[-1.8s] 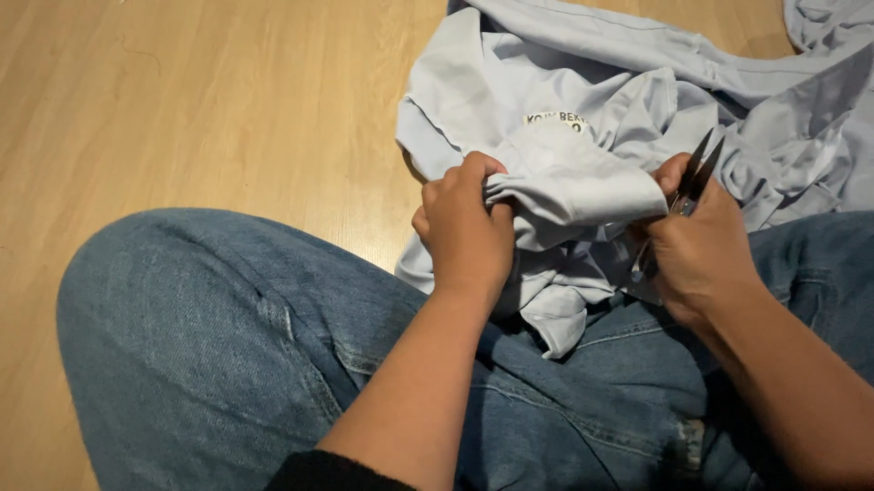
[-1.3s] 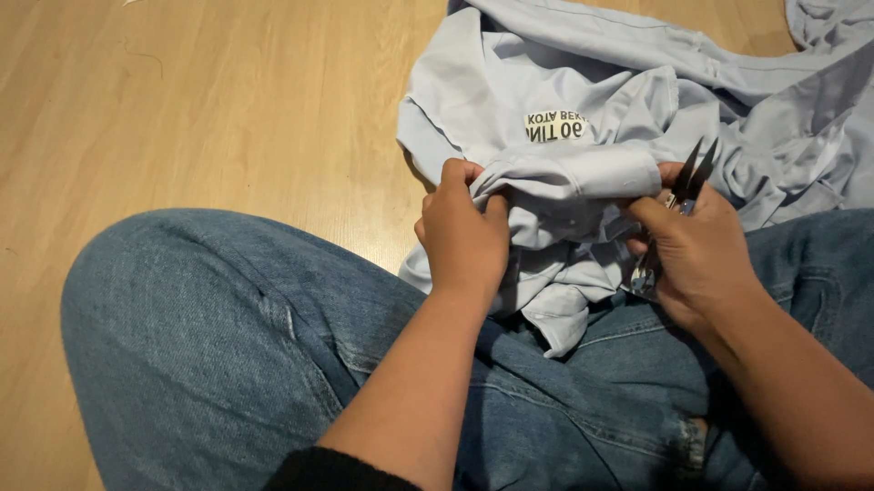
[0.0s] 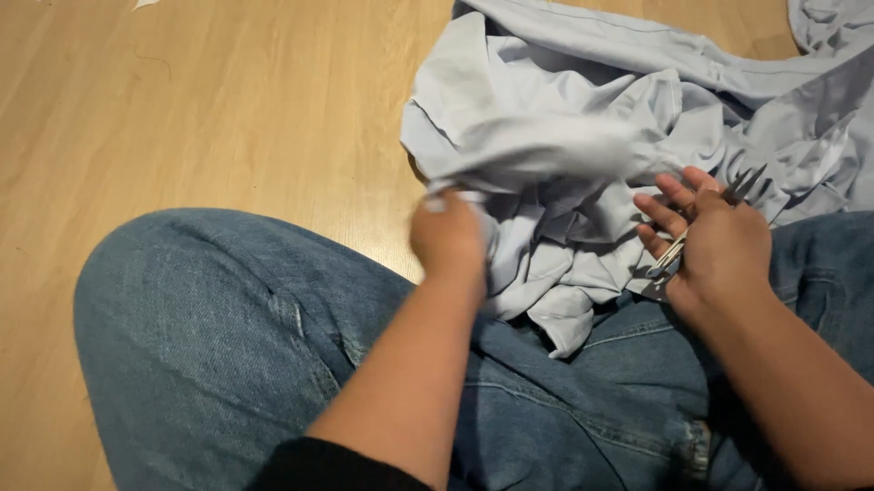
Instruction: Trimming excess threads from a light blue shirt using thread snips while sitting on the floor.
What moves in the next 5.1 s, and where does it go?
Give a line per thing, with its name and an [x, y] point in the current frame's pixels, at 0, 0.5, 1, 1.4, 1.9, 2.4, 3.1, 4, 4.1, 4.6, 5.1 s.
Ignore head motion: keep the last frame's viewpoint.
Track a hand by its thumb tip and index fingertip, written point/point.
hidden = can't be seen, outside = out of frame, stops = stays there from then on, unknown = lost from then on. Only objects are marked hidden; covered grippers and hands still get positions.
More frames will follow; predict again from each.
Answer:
light blue shirt with black lettering: [590, 158] [585, 156] [583, 156] [584, 158] [579, 159] stops
metal thread snips: [701, 229] [647, 218] [624, 217] [624, 217] [599, 236] [642, 210] [608, 241] [618, 211] [596, 219] [611, 205] [696, 201]
left hand: [443, 192]/[453, 198] [447, 218]/[362, 213] [499, 220]/[431, 166] [490, 230]/[482, 215] [436, 203]/[399, 158] [481, 261]/[472, 220] [504, 256]/[506, 246] [464, 205]/[486, 197] [465, 208]/[488, 194] [469, 195]/[487, 187] [469, 190]/[484, 185]
right hand: [705, 192]/[684, 174] [610, 199]/[603, 197] [594, 214]/[587, 210] [591, 217]/[589, 220] [561, 233]/[567, 215] [625, 203]/[604, 185] [581, 229]/[576, 226] [582, 219]/[578, 201] [547, 224]/[555, 197] [552, 212]/[572, 198] [656, 173]/[663, 192]

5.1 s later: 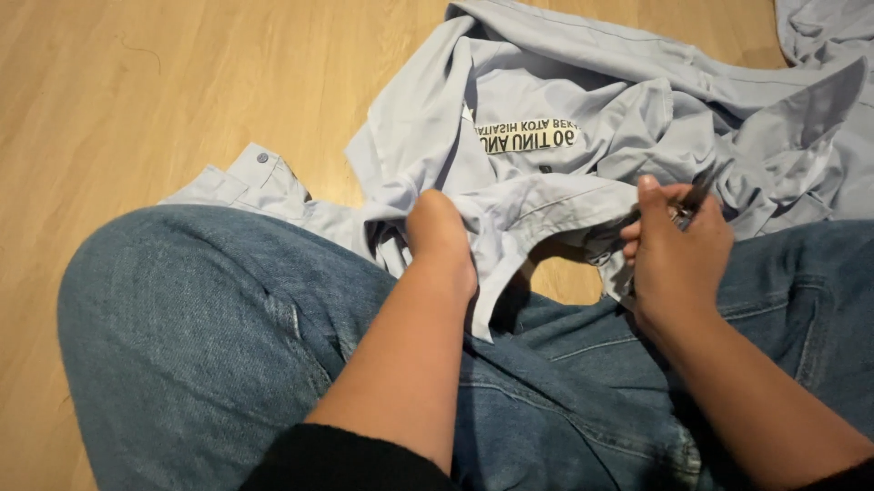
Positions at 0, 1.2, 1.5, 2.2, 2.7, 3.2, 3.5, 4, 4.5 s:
metal thread snips: [686, 207] [575, 180] [579, 181] [634, 216] [601, 287] [588, 302] [587, 300] [590, 303] [586, 294]
left hand: [462, 193]/[477, 188] [472, 178]/[477, 184] [474, 175]/[478, 185] [563, 217]/[545, 219] [561, 231]/[551, 249] [551, 236]/[548, 251] [555, 251]/[550, 254] [541, 246]/[549, 249] [538, 246]/[546, 250]
right hand: [647, 179]/[654, 198] [529, 200]/[533, 174] [538, 191]/[540, 181] [583, 198]/[605, 206] [569, 234]/[592, 243] [560, 253]/[581, 260] [552, 269]/[573, 265] [579, 242]/[542, 275] [566, 229]/[545, 262]

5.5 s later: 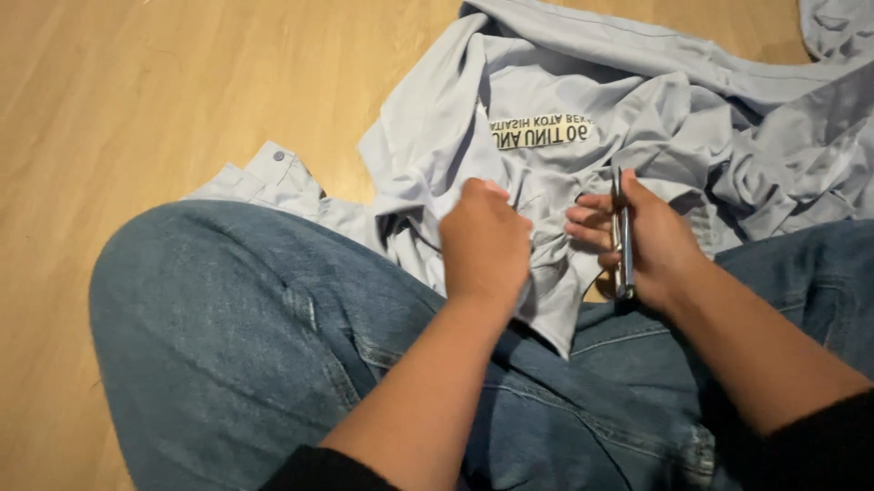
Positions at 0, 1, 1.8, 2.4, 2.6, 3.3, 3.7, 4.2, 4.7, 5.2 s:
metal thread snips: [621, 235] [638, 254] [634, 203] [687, 168] [691, 148] [603, 211] [670, 183] [666, 234] [635, 209] [624, 213]
left hand: [501, 207]/[500, 207] [542, 279]/[557, 247] [389, 151]/[376, 161] [375, 136]/[340, 159] [353, 125]/[338, 152] [446, 195]/[443, 197] [365, 118]/[362, 126] [526, 213]/[532, 186] [475, 208]/[467, 193] [476, 205]/[477, 202]
right hand: [628, 169]/[581, 206] [623, 166]/[586, 210] [613, 215]/[632, 187] [647, 169]/[653, 184] [662, 144]/[653, 144] [583, 206]/[567, 207] [657, 172]/[628, 175] [663, 201]/[637, 201] [622, 201]/[594, 203] [609, 205]/[582, 212]

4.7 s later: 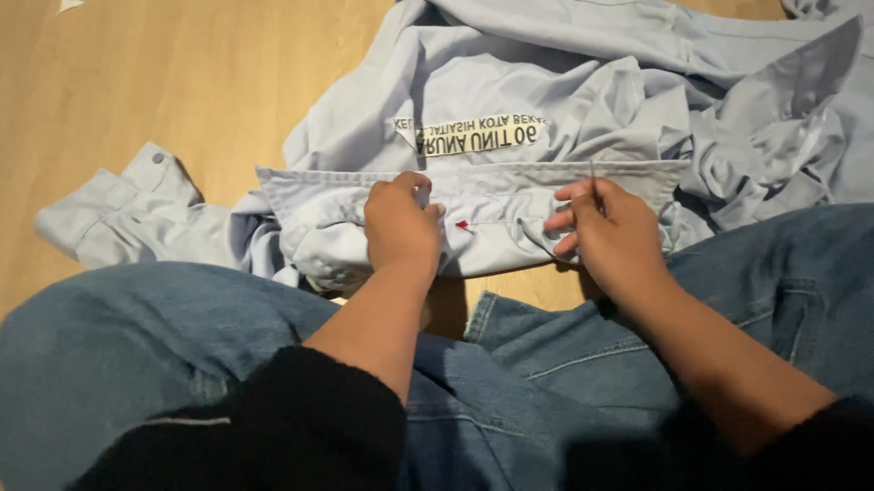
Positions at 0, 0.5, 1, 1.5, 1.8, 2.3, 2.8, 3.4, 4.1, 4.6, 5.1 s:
metal thread snips: [598, 202] [587, 207] [575, 209] [573, 211] [542, 248] [526, 274] [521, 249] [499, 239] [492, 243] [488, 236] [559, 230]
left hand: [435, 210]/[425, 195] [437, 206]/[438, 202] [428, 218]/[429, 204] [442, 226]/[423, 203] [437, 225]/[423, 205] [437, 220]/[420, 203] [444, 219]/[433, 205] [455, 215]/[454, 216] [439, 205]/[444, 208] [440, 216]/[455, 224] [466, 216]/[453, 204]
right hand: [583, 195]/[555, 198] [570, 200]/[544, 208] [560, 206]/[536, 215] [552, 208]/[533, 220] [537, 239]/[516, 268] [508, 224]/[480, 257] [508, 208]/[482, 245] [493, 199]/[474, 253] [483, 208]/[472, 253] [479, 200]/[469, 242] [548, 192]/[525, 233]

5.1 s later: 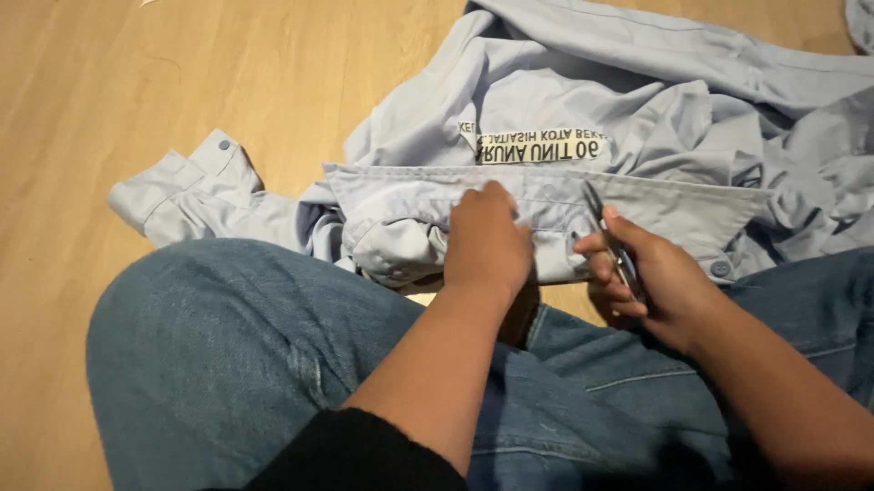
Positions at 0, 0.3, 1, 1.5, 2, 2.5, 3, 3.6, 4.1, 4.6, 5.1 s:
light blue shirt with black lettering: [587, 172] [591, 168] [594, 170] [588, 169] [616, 169] stops
metal thread snips: [615, 245] [618, 232] [667, 238] [702, 242] [725, 232] [705, 240] [720, 240] [735, 234] [733, 233] [706, 245] [737, 234]
left hand: [519, 225]/[505, 212] [527, 279]/[508, 215] [543, 244]/[527, 228] [528, 246]/[482, 221] [684, 252]/[668, 238] [648, 229]/[641, 229] [636, 222]/[623, 224] [658, 264]/[681, 249] [683, 229]/[663, 222] [662, 230]/[655, 227] [626, 206]/[633, 208]
right hand: [606, 207]/[577, 246] [605, 228]/[599, 261] [706, 212]/[670, 241] [656, 261]/[673, 250] [678, 256]/[693, 237] [671, 270]/[676, 249] [683, 263]/[688, 237] [687, 234]/[705, 240] [687, 236]/[703, 237] [663, 250]/[686, 260] [689, 236]/[703, 240]

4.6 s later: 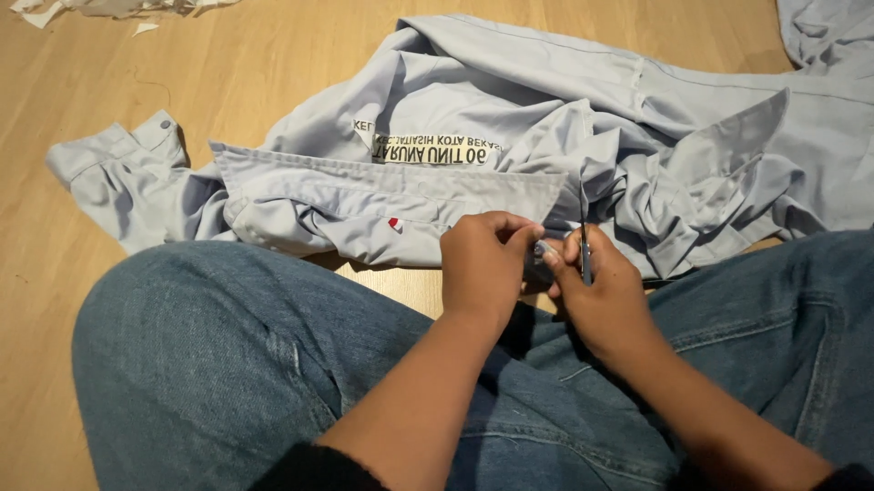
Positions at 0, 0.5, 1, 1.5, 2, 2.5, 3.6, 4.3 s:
metal thread snips: [586, 251] [617, 242] [605, 240] [605, 243] [597, 247] [605, 245] [662, 214] [629, 213]
left hand: [539, 232]/[536, 230] [500, 205]/[511, 208] [520, 254]/[523, 234] [524, 231]/[516, 215] [519, 234]/[520, 230] [494, 227]/[500, 233] [424, 290]/[434, 262] [422, 275]/[388, 264]
right hand: [548, 254]/[565, 264] [573, 241]/[585, 246] [554, 238]/[579, 246] [567, 239]/[585, 240] [562, 246]/[577, 242] [568, 242]/[585, 242] [629, 201]/[636, 213] [616, 237]/[581, 224]

